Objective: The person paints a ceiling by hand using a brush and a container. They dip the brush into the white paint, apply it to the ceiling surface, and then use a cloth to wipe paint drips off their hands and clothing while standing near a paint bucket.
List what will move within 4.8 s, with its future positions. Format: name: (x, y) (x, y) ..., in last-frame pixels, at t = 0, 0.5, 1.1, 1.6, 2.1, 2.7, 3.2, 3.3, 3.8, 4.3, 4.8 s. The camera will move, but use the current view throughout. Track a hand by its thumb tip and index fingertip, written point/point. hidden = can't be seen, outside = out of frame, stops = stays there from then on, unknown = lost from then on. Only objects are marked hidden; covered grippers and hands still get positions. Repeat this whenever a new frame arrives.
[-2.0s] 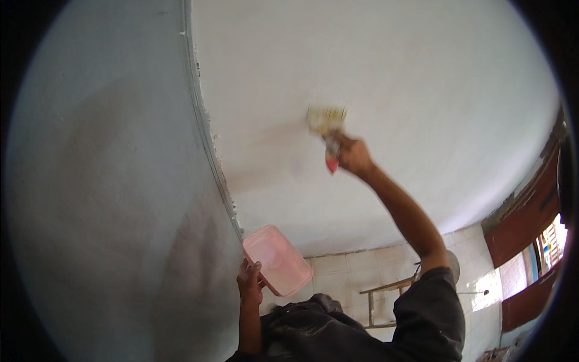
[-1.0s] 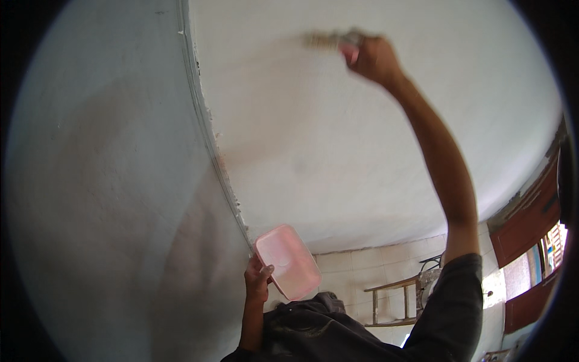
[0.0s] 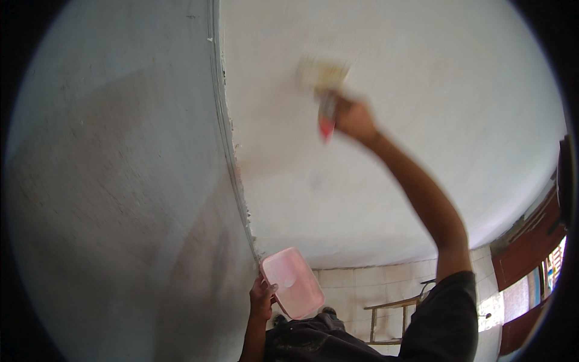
pink plastic container: (292, 283) (294, 288) (293, 286) (295, 282) (293, 283) (301, 281) (293, 284) (300, 282) (295, 285) (288, 278) (299, 273)
paintbrush with red-tipped handle: (326, 94) (337, 21) (320, 53) (291, 166) (298, 81) (295, 180) (337, 71) (322, 156) (400, 39) (367, 246) (322, 281)
left hand: (275, 287)/(268, 273) (276, 290)/(271, 277) (275, 287)/(270, 273) (275, 284)/(272, 270) (275, 285)/(269, 269) (283, 283)/(278, 267) (274, 287)/(268, 272) (281, 284)/(276, 269) (276, 289)/(273, 272) (265, 276)/(270, 261) (282, 274)/(276, 256)
right hand: (325, 112)/(324, 93) (328, 44)/(336, 34) (316, 64)/(322, 60) (292, 184)/(283, 172) (304, 88)/(301, 80) (302, 187)/(287, 177) (334, 98)/(335, 75) (323, 175)/(311, 159) (391, 47)/(392, 32) (369, 255)/(371, 246) (327, 302)/(319, 286)

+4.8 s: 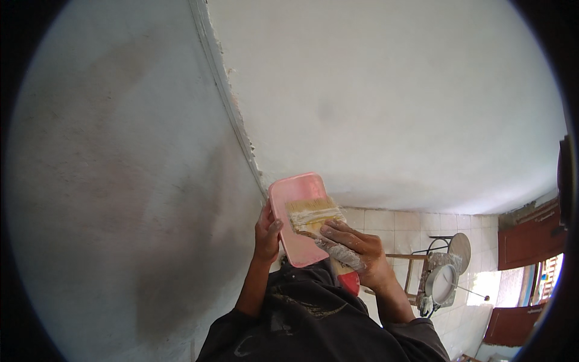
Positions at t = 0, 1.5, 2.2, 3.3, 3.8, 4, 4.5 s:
pink plastic container: (301, 218) (303, 230) (306, 229) (297, 221) (305, 226) (302, 222) (309, 229)
paintbrush with red-tipped handle: (326, 235) (310, 236) (314, 227) (322, 254) (310, 239) (325, 251) (311, 225)
left hand: (281, 220)/(277, 197) (286, 240)/(275, 204) (288, 241)/(280, 201) (282, 235)/(269, 198) (287, 236)/(277, 199) (285, 234)/(273, 198) (288, 239)/(283, 202)
right hand: (329, 262)/(321, 243) (317, 261)/(307, 242) (317, 253)/(308, 231) (329, 272)/(316, 257) (316, 261)/(307, 248) (332, 266)/(323, 251) (317, 252)/(311, 233)

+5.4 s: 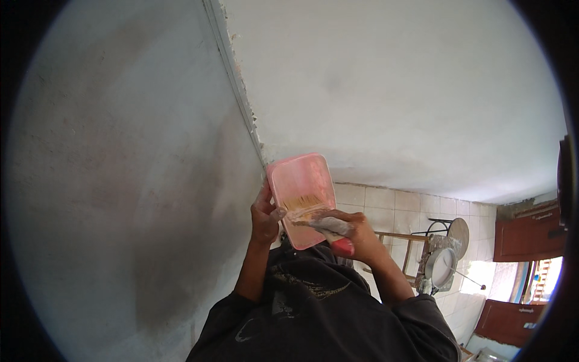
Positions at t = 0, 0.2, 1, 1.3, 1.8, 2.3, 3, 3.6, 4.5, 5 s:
pink plastic container: (303, 199) (304, 198) (314, 211) (308, 205) (299, 201) (303, 200) (305, 204) (284, 194) (285, 194) (299, 200)
paintbrush with red-tipped handle: (318, 222) (334, 226) (332, 196) (321, 218) (330, 200) (350, 194) (339, 197) (361, 189) (363, 173) (472, 90)
left hand: (287, 209)/(274, 175) (288, 208)/(275, 174) (298, 207)/(290, 175) (296, 194)/(290, 175) (291, 194)/(283, 164) (290, 191)/(283, 164) (294, 199)/(288, 168) (257, 187)/(265, 165) (264, 199)/(279, 190) (282, 212)/(289, 197)
right hand: (325, 244)/(314, 223) (338, 244)/(330, 223) (333, 220)/(329, 200) (328, 231)/(321, 221) (332, 207)/(329, 197) (346, 206)/(340, 193) (334, 203)/(336, 197) (385, 194)/(375, 181) (379, 177)/(372, 170) (471, 95)/(476, 91)

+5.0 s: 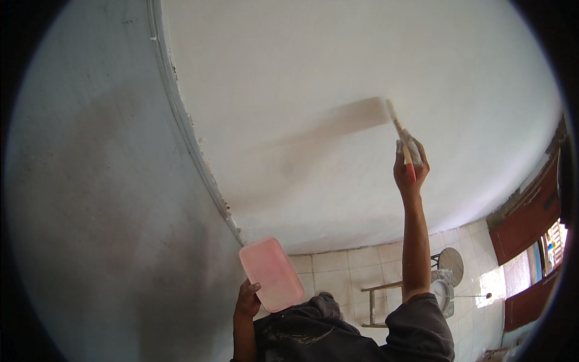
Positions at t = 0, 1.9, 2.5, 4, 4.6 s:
pink plastic container: (271, 274) (327, 271) (329, 274) (341, 272) (335, 275)
paintbrush with red-tipped handle: (402, 138) (448, 115) (457, 102) (471, 115) (474, 128)
left hand: (258, 285)/(263, 272) (328, 285)/(313, 268) (332, 288)/(317, 271) (340, 287)/(330, 269) (333, 291)/(325, 273)
right hand: (402, 143)/(406, 137) (448, 125)/(454, 118) (450, 123)/(458, 110) (460, 135)/(470, 126) (466, 140)/(472, 133)

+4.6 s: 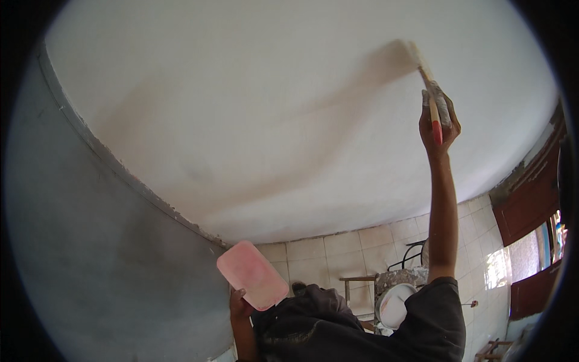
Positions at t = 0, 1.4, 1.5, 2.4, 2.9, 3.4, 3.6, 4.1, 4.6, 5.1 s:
pink plastic container: (252, 275) (277, 346) (284, 346) (388, 347) (401, 352) (402, 345) (419, 341) (448, 322) (462, 309) (466, 306)
paintbrush with red-tipped handle: (428, 86) (345, 315) (352, 319) (455, 333) (456, 331) (460, 318) (469, 310) (486, 293) (487, 293) (495, 300)
left hand: (244, 292)/(245, 272) (269, 360)/(266, 339) (275, 360)/(273, 339) (379, 361)/(375, 345) outside/(387, 350) (388, 359)/(390, 342) (413, 359)/(406, 337) (444, 338)/(437, 319) (456, 329)/(452, 309) (463, 326)/(455, 304)
right hand: (419, 104)/(425, 93) (347, 317)/(348, 314) (355, 318)/(355, 318) (464, 327)/(457, 329) (471, 324)/(464, 324) (475, 311)/(469, 311) (484, 302)/(477, 302) (499, 284)/(490, 284) (497, 287)/(490, 285) (498, 297)/(498, 292)

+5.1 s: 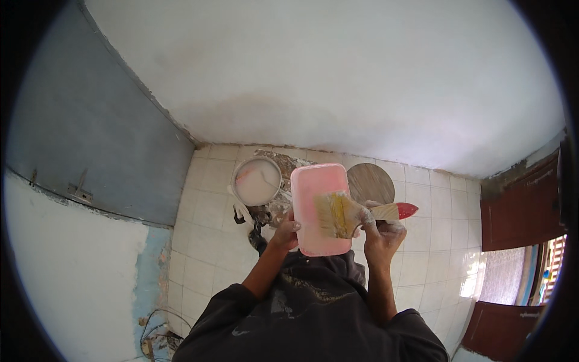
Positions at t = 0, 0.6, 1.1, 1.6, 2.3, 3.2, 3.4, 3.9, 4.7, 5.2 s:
pink plastic container: (321, 209) (317, 225) (305, 224) (304, 229) (304, 223) (279, 216) (268, 213) (254, 193) (282, 173) hidden
paintbrush with red-tipped handle: (357, 214) (331, 225) (338, 238) (339, 234) (344, 226) (364, 195) (361, 184) (396, 64) outside (382, 41)
left hand: (299, 229)/(309, 199) (297, 246)/(302, 210) (288, 251)/(284, 206) (290, 255)/(280, 207) (291, 246)/(286, 204) (263, 231)/(267, 209) (251, 227)/(257, 209) (237, 208)/(240, 189) (270, 184)/(268, 177) (294, 122)/(287, 112)
right hand: (364, 212)/(369, 205) (332, 232)/(337, 229) (335, 243)/(341, 241) (332, 237)/(339, 235) (342, 227)/(348, 226) (385, 204)/(373, 199) (384, 198)/(375, 192) (402, 79)/(402, 67) outside (391, 49)/(390, 46)

